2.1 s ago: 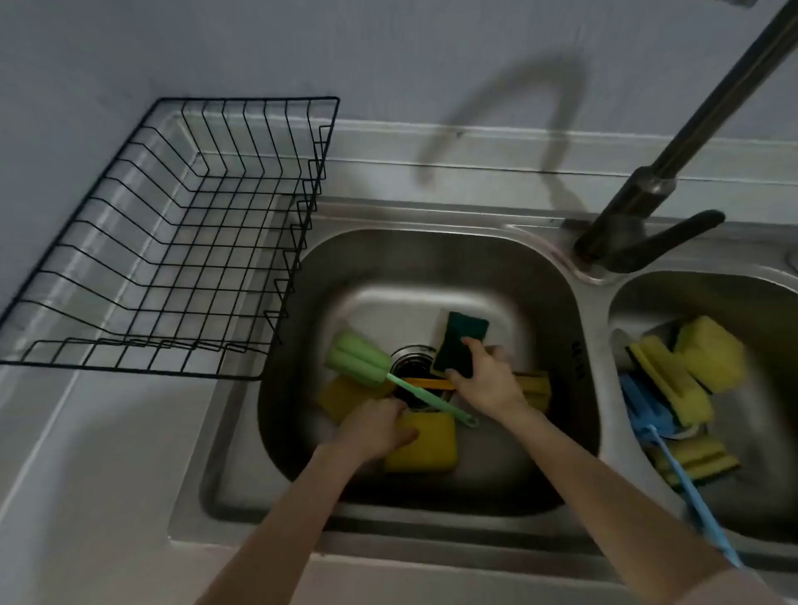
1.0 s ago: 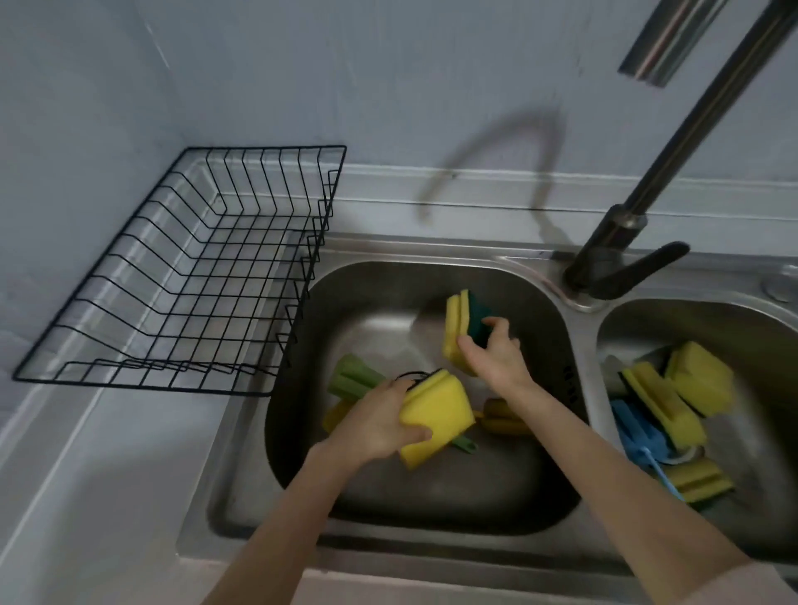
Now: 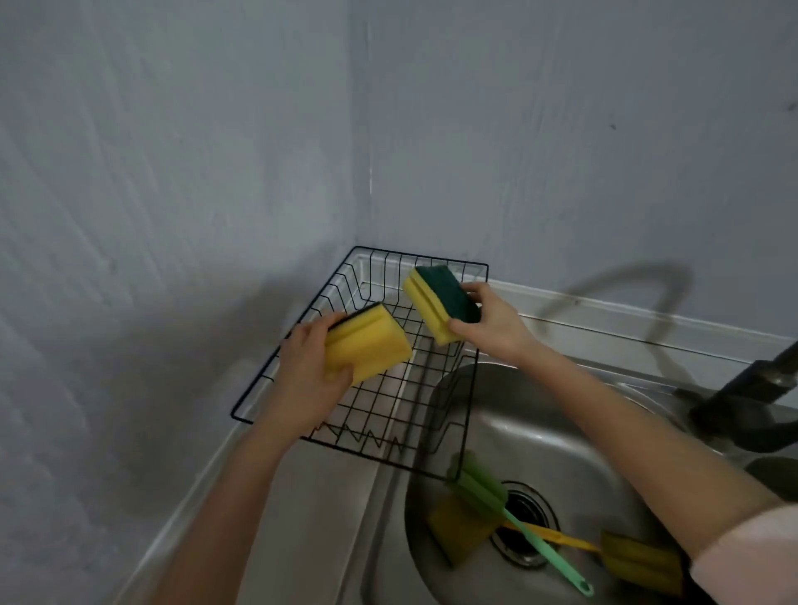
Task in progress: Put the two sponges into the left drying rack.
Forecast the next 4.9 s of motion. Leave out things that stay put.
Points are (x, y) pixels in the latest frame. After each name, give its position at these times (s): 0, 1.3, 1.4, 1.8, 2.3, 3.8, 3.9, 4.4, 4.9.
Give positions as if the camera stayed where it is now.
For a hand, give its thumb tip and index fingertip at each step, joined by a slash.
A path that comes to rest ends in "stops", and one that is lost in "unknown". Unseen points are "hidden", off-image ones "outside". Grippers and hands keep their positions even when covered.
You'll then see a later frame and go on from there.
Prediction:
yellow and green sponge: (440, 302) (383, 293) stops
yellow and green sponge: (367, 343) (382, 324) (381, 323) (370, 330) (374, 325) (365, 321) stops
left hand: (349, 360)/(343, 306) (361, 325)/(365, 288) (363, 325)/(366, 290) (369, 346)/(365, 310) (377, 336)/(373, 303) outside outside outside outside
right hand: (444, 318)/(455, 282) (393, 296)/(390, 304) (391, 307)/(392, 304) (381, 323)/(391, 311) (400, 304)/(415, 278) outside outside outside outside

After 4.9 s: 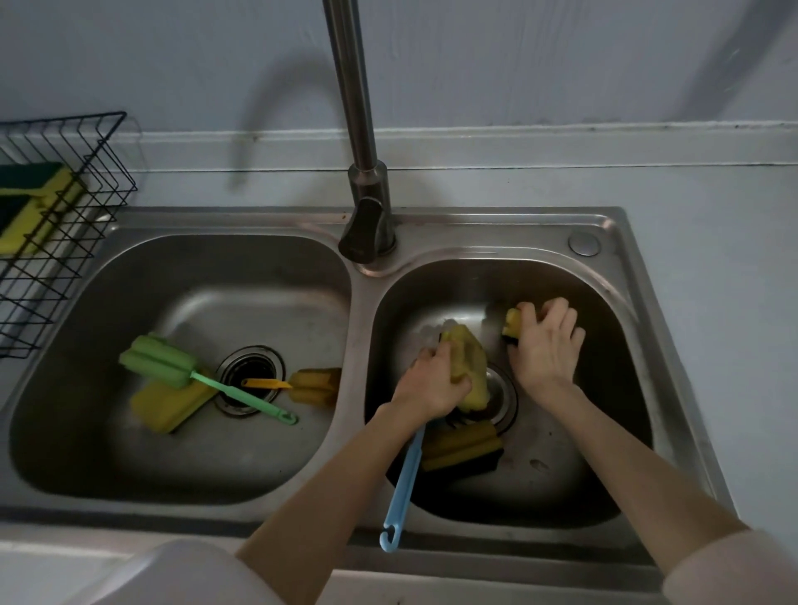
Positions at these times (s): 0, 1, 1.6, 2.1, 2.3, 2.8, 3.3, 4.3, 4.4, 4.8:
yellow and green sponge: (524, 324) (394, 292) (207, 286) outside outside outside outside outside stops
yellow and green sponge: (465, 365) (293, 322) (75, 295) outside outside outside outside outside outside outside
left hand: (472, 377)/(452, 340) (262, 313)/(247, 276) (5, 315)/outside outside outside outside outside outside outside outside
right hand: (515, 337)/(528, 306) (394, 276)/(440, 252) (207, 271)/(269, 253) outside/(44, 176) outside outside outside/(2, 264) outside outside outside

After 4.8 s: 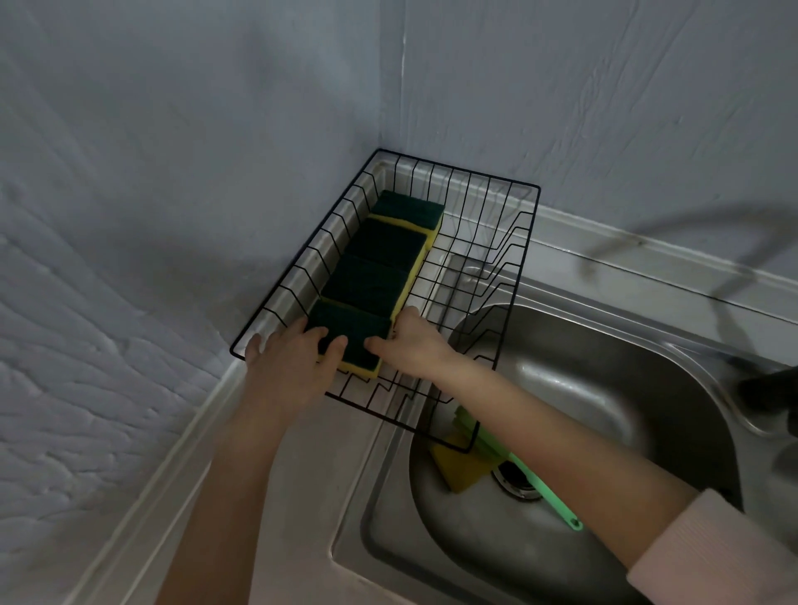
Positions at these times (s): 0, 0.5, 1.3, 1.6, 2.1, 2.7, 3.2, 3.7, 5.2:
yellow and green sponge: outside outside outside outside outside outside outside outside (470, 262)
yellow and green sponge: (461, 464) (461, 464) (461, 464) (475, 463) (457, 442) (485, 465) (494, 449) (559, 435) (387, 243)
left hand: (340, 335)/(325, 327) (473, 341)/(469, 308) (576, 481)/(564, 454) (535, 486)/(514, 477) (495, 494)/(471, 439) (514, 496)/(469, 463) (526, 472)/(488, 449) (575, 466)/(546, 419) (386, 274)/(360, 226)
right hand: (365, 339)/(396, 316) (509, 338)/(500, 297) outside/(792, 494) outside outside outside outside outside (490, 273)/(486, 253)

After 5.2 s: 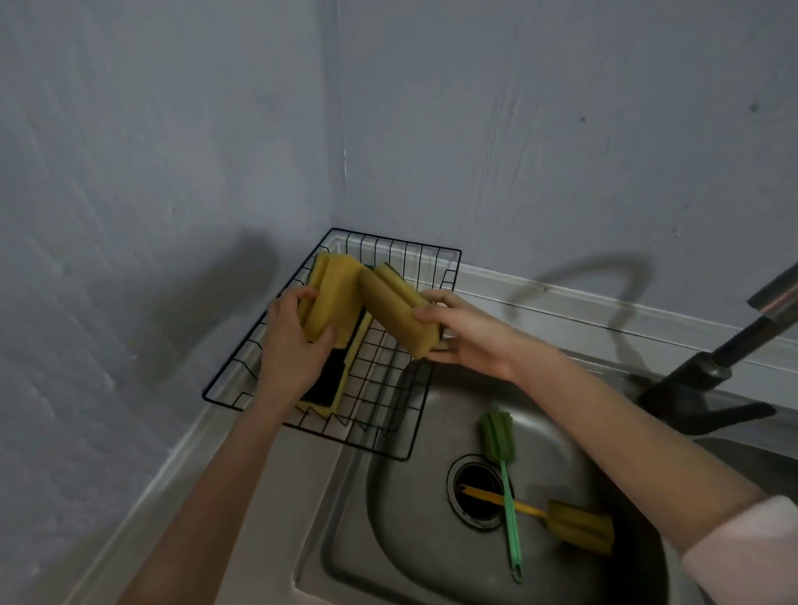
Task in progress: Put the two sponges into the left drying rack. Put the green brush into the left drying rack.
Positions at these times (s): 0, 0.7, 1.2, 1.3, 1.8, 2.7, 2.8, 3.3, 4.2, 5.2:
yellow and green sponge: (401, 308) (360, 258) stops
yellow and green sponge: (333, 297) (324, 286) (337, 282) stops
green sponge brush: (504, 468) (504, 468) (504, 468) (504, 468) (504, 468) (504, 468) (504, 468) (504, 468) (503, 467) (496, 424)
left hand: (331, 319)/(310, 285) (311, 301)/(311, 273) (320, 296)/(328, 271) (319, 294)/(332, 270) (327, 311)/(335, 293) (333, 307)/(341, 294) (347, 304)/(355, 288) (495, 389)/(502, 368) (512, 527)/(506, 529) (505, 457)/(517, 459)
right hand: (409, 312)/(408, 299) (366, 266)/(371, 241) (371, 231)/(370, 239) (362, 246)/(358, 258) (353, 285)/(360, 275) (367, 286)/(370, 274) (385, 283)/(386, 269) (516, 354)/(513, 334) (508, 480)/(510, 473) (512, 441)/(496, 422)

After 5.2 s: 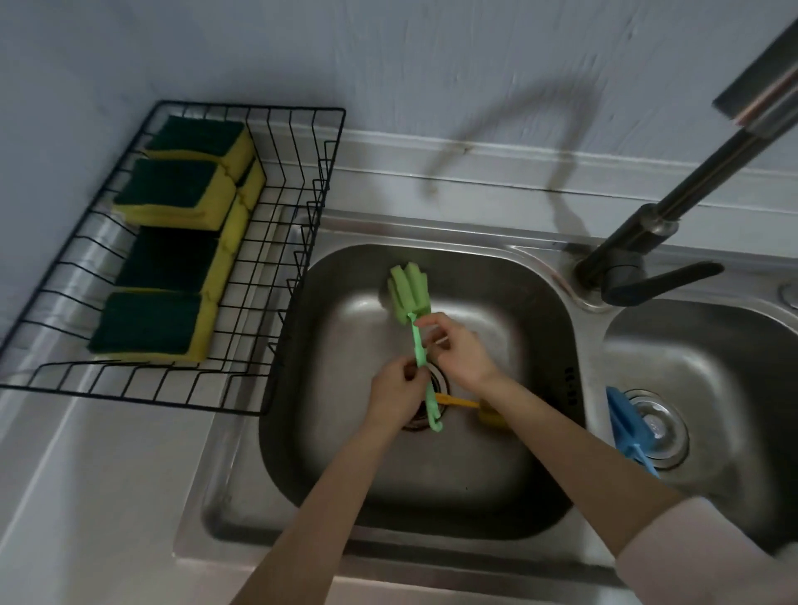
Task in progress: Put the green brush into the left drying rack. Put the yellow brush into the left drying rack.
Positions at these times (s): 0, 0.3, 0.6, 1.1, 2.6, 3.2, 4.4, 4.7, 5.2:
green sponge brush: (415, 329) (421, 308) (409, 258) (304, 170) (329, 136) (316, 151) stops
yellow sponge brush: (481, 407) (481, 407) (481, 407) (481, 407) (481, 407) (481, 407) (469, 406) (462, 387) (377, 280)
left hand: (422, 366)/(435, 365) (422, 327)/(428, 320) (368, 286)/(373, 263) (277, 238)/(258, 170) (297, 168)/(296, 126) (420, 268)/(427, 239) (471, 405)/(469, 404) (460, 391)/(460, 393) (388, 317)/(372, 299)
right hand: (432, 345)/(415, 327) (430, 329)/(409, 310) (408, 260)/(407, 256) (276, 103)/(288, 140) (362, 148)/(367, 144) (467, 281)/(459, 265) (472, 396)/(476, 383) (463, 383)/(464, 367) (403, 321)/(389, 288)

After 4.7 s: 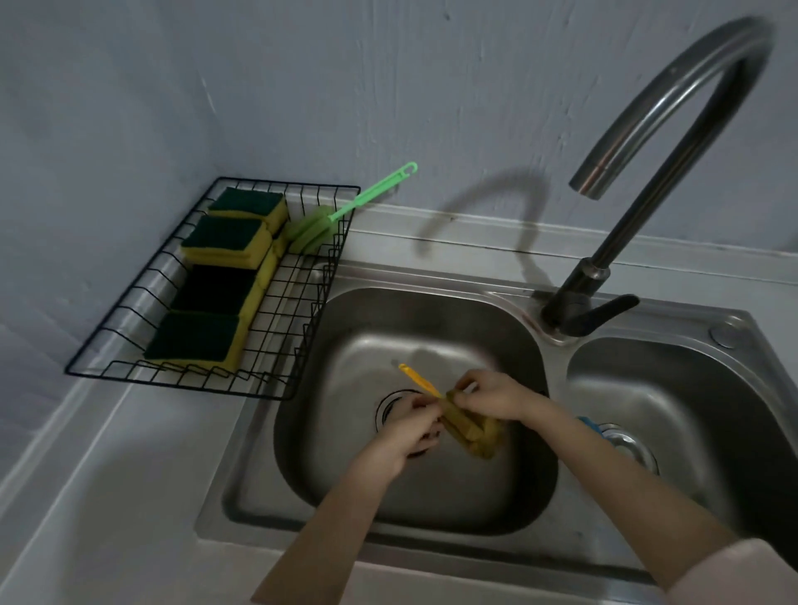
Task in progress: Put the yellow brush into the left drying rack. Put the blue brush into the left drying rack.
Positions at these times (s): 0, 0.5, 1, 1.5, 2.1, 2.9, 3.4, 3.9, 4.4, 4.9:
yellow sponge brush: (449, 404) (380, 302) (321, 242) (309, 220) (329, 234) (336, 239) stops
blue sponge brush: (590, 425) (590, 425) (590, 425) (590, 425) (590, 425) (590, 425) (590, 425) (613, 473) (605, 470) (614, 406)
left hand: (446, 400)/(446, 400) (390, 321)/(379, 311) (310, 269)/(304, 231) (297, 244)/(297, 208) (313, 252)/(311, 220) (345, 269)/(347, 247) (532, 361)/(526, 337) (655, 483)/(654, 466) (662, 527)/(655, 502) (610, 434)/(603, 408)
right hand: (448, 391)/(450, 384) (401, 325)/(391, 300) (318, 212)/(321, 200) (369, 152)/(362, 153) (377, 196)/(372, 199) (420, 293)/(414, 277) (592, 365)/(575, 349) (655, 459)/(623, 450) (639, 491)/(608, 476) (637, 410)/(633, 421)

